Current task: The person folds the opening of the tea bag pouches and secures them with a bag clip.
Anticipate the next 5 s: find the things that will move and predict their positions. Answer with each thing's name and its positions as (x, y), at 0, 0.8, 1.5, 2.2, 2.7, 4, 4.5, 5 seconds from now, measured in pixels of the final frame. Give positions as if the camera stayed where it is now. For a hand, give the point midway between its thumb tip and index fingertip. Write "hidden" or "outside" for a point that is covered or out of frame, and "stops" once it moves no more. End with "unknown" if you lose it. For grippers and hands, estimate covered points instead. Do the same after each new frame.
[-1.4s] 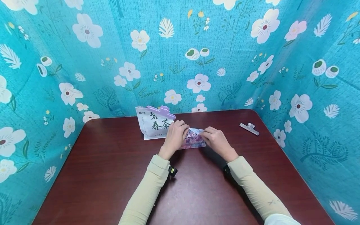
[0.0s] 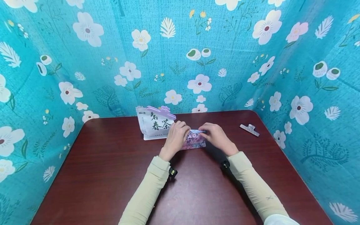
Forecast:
left hand: (193, 130) (197, 132) (194, 131) (194, 131) (194, 131) (200, 132) stops

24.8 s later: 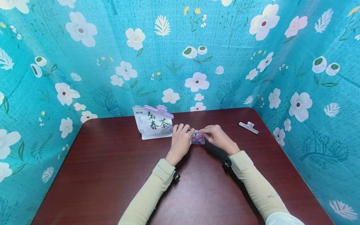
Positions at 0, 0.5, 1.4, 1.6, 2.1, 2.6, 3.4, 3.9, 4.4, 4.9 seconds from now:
silver metal bag clip: (249, 128) (249, 128) (249, 128) (249, 128) (246, 126) (242, 125) (243, 126) (235, 123) (219, 127) (212, 130)
right hand: (204, 133) (204, 133) (214, 126) (223, 125) (243, 120) (249, 124) (249, 125) (239, 122) (225, 127) (217, 131)

